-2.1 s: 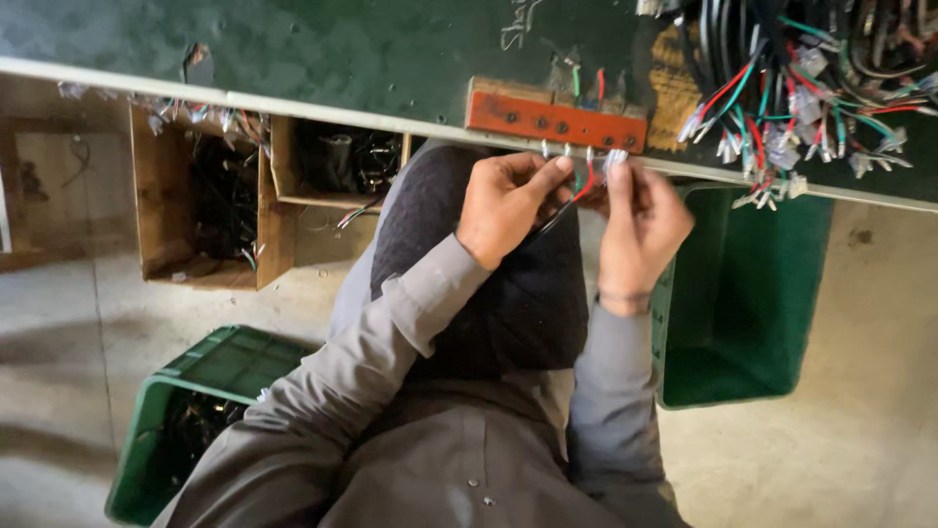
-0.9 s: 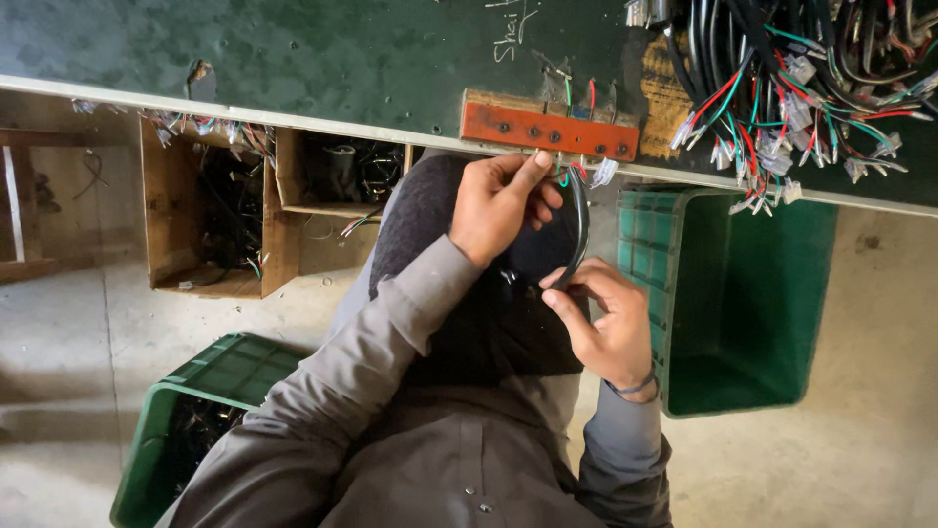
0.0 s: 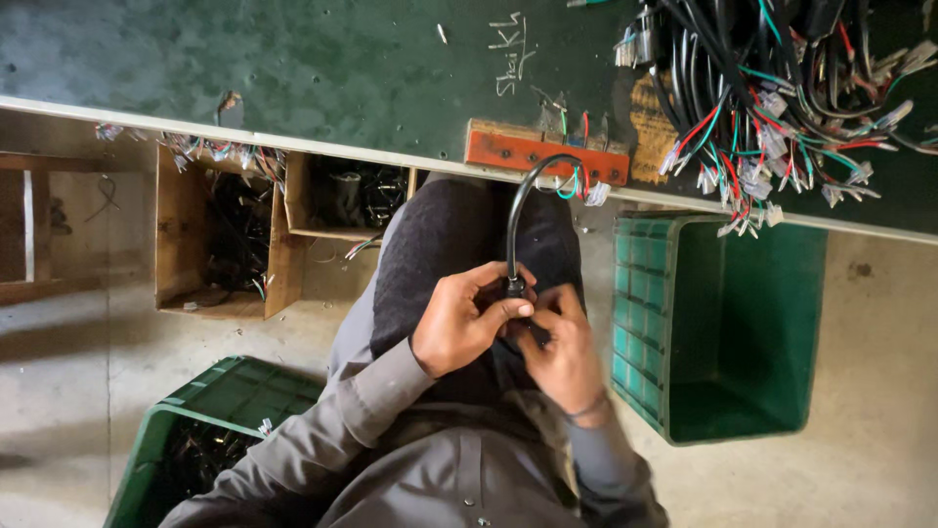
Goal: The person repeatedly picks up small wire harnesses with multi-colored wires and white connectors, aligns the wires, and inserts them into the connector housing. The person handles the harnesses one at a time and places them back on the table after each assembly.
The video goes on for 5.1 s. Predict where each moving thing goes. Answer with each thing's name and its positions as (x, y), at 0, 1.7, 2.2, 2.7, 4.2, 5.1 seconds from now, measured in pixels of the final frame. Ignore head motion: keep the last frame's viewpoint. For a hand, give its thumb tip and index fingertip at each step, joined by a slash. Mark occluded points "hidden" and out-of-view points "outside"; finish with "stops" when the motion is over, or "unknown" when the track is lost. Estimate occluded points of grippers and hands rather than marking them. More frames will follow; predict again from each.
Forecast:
black wire harness with switch: (514, 213) (570, 287) hidden hidden hidden hidden
left hand: (523, 306)/(527, 283) (542, 420)/(558, 409) unknown
right hand: (513, 332)/(517, 321) (574, 381)/(589, 339) (883, 15)/outside (631, 263)/(625, 244) (564, 330)/(567, 312) (559, 325)/(555, 321)

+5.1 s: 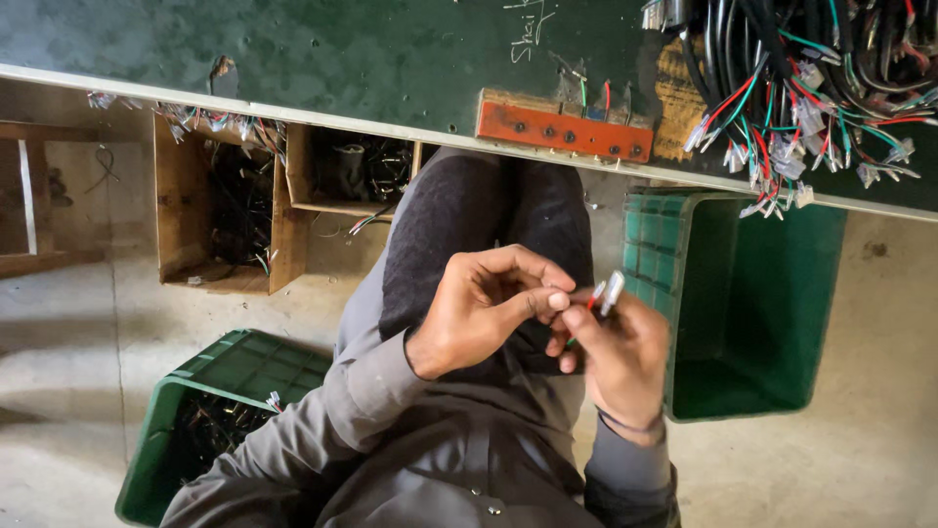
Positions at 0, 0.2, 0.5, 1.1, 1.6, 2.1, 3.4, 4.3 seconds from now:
black wire harness with switch: (583, 315) (572, 310) (560, 301) (547, 250) (556, 230) (555, 229) (565, 227) (548, 232)
left hand: (557, 296)/(561, 282) (555, 276)/(557, 270) (550, 243)/(562, 240) (549, 184)/(553, 185) (542, 176)/(547, 176) (552, 170)/(562, 184) (568, 172)/(568, 196) (513, 319)/(538, 300)
right hand: (571, 309)/(567, 304) (563, 285)/(558, 281) (564, 245)/(564, 241) (572, 180)/(582, 189) (589, 177)/(608, 169) (594, 173)/(605, 170) (612, 162)/(593, 201) (498, 330)/(496, 313)

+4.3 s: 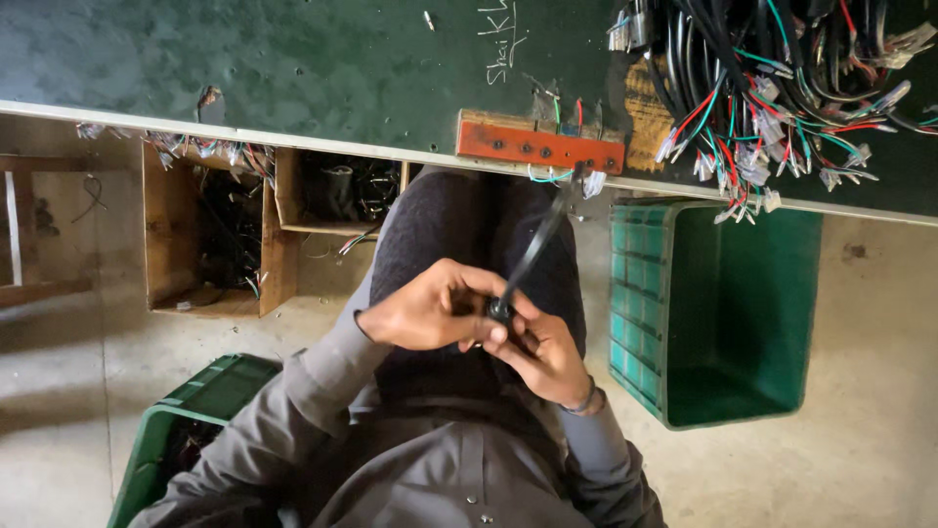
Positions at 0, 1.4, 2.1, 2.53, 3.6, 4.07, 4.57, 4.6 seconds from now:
black wire harness with switch: (536, 245) (482, 184) (511, 209) (515, 208) (586, 272) hidden hidden hidden
small keys on ring: hidden (549, 345) (594, 340) (602, 338) hidden hidden hidden hidden
left hand: (506, 329)/(529, 311) (506, 268)/(517, 246) (536, 304)/(555, 260) (563, 178)/(574, 190) (557, 350)/(568, 333) (454, 171)/(446, 180) unknown
right hand: (491, 342)/(488, 325) (540, 323)/(563, 326) (558, 318)/(583, 314) (565, 311)/(587, 311) (576, 354)/(602, 318) (801, 56)/(836, 33) (655, 165)/(659, 148) (636, 186)/(639, 163)

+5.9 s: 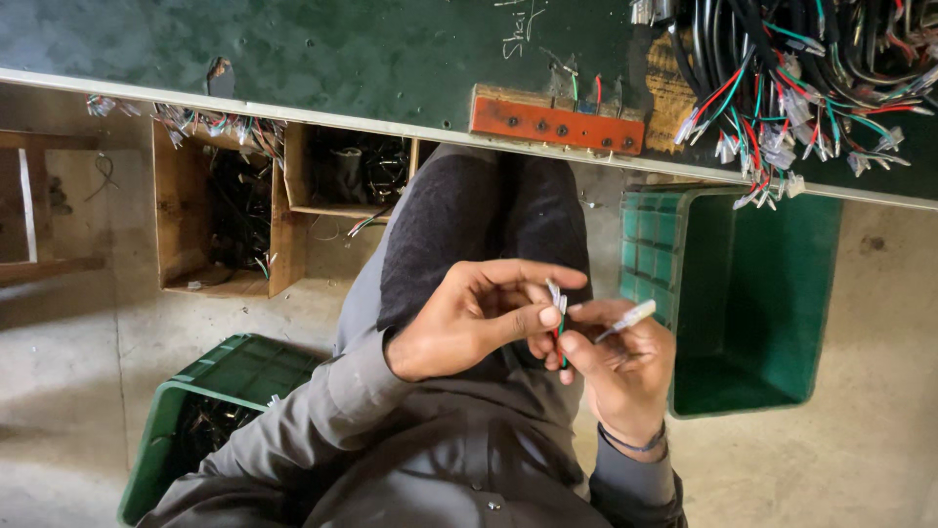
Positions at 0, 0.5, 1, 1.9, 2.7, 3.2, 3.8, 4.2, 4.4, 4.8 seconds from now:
black wire harness with switch: (569, 330) (561, 362) (574, 374) (541, 243) (550, 229) (551, 226) (549, 226) (578, 223) (521, 231) (483, 145)
left hand: (551, 316)/(579, 279) (545, 346)/(556, 319) (553, 377)/(551, 362) (544, 178)/(545, 181) (556, 177)/(560, 197) (558, 175)/(557, 201) (555, 166)/(564, 185) (523, 312)/(538, 302) (514, 308)/(533, 288) (505, 223)/(511, 200)
right hand: (569, 339)/(579, 313) (547, 381)/(568, 344) (567, 377)/(571, 365) (566, 170)/(576, 175) (583, 178)/(589, 178) (604, 181)/(592, 187) (544, 217)/(528, 227) (536, 296)/(545, 271) (504, 322)/(505, 312) (532, 357)/(536, 345)

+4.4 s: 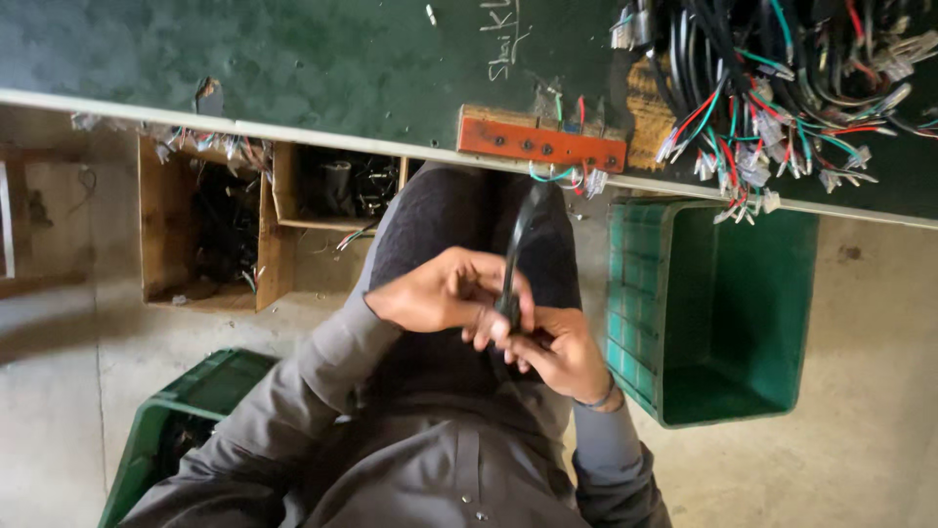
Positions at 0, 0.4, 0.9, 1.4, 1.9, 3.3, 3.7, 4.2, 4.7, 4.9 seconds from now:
black wire harness with switch: (514, 246) (477, 165) (489, 185) (478, 191) (516, 216) hidden hidden hidden hidden hidden
black wire harness with switch: hidden hidden hidden hidden hidden hidden (626, 251) (550, 330) (554, 325) (562, 313)
small keys on ring: hidden (545, 376) (582, 340) (567, 336) (563, 337) hidden hidden hidden hidden hidden
left hand: (511, 321)/(528, 302) (500, 239)/(504, 217) (499, 236)/(522, 225) (509, 262)/(521, 236) (536, 296)/(548, 270) (402, 42)/outside (514, 321)/(512, 260) (527, 322)/(531, 308) (537, 314)/(546, 299) (538, 308)/(541, 295)
right hand: (499, 335)/(500, 326) (528, 369)/(532, 358) (561, 302)/(576, 302) (543, 299)/(566, 303) (536, 306)/(534, 321) (772, 49)/(787, 28) (542, 277)/(532, 269) (537, 348)/(551, 316) (547, 347)/(552, 326) (556, 320)/(557, 308)

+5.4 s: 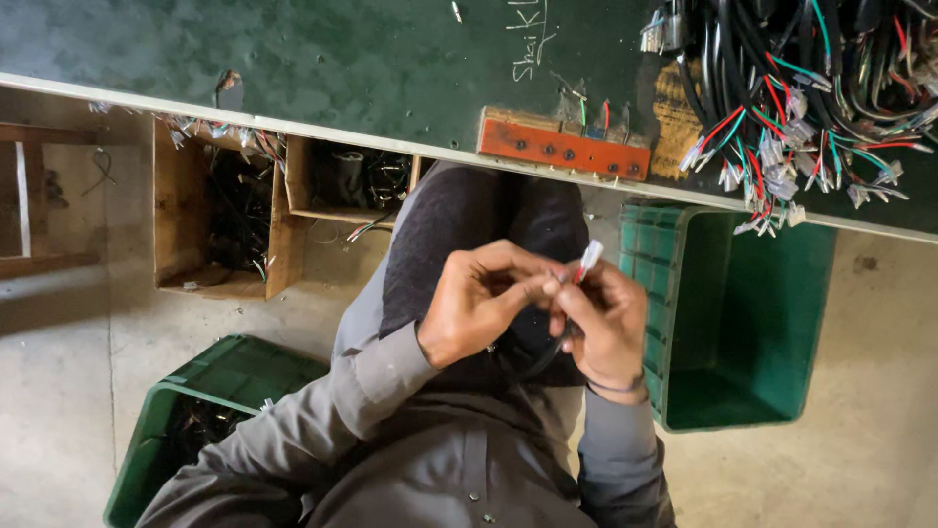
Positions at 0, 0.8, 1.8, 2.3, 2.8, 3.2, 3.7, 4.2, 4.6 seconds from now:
black wire harness with switch: (564, 323) (562, 327) (543, 261) (556, 234) (586, 213) (597, 212) (563, 226) (562, 222) (558, 232)
left hand: (551, 280)/(557, 267) (551, 272)/(556, 264) (540, 179)/(543, 178) (531, 179)/(533, 177) (576, 175)/(564, 163) (597, 182)/(590, 169) (565, 201)/(560, 222) (563, 196)/(558, 220) (562, 192)/(560, 216)
right hand: (560, 285)/(560, 277) (557, 272)/(558, 274) (576, 181)/(577, 184) (612, 184)/(638, 180) (599, 191)/(616, 181) (602, 189)/(641, 183) (588, 197)/(596, 203) (587, 193)/(593, 206) (608, 192)/(598, 202)

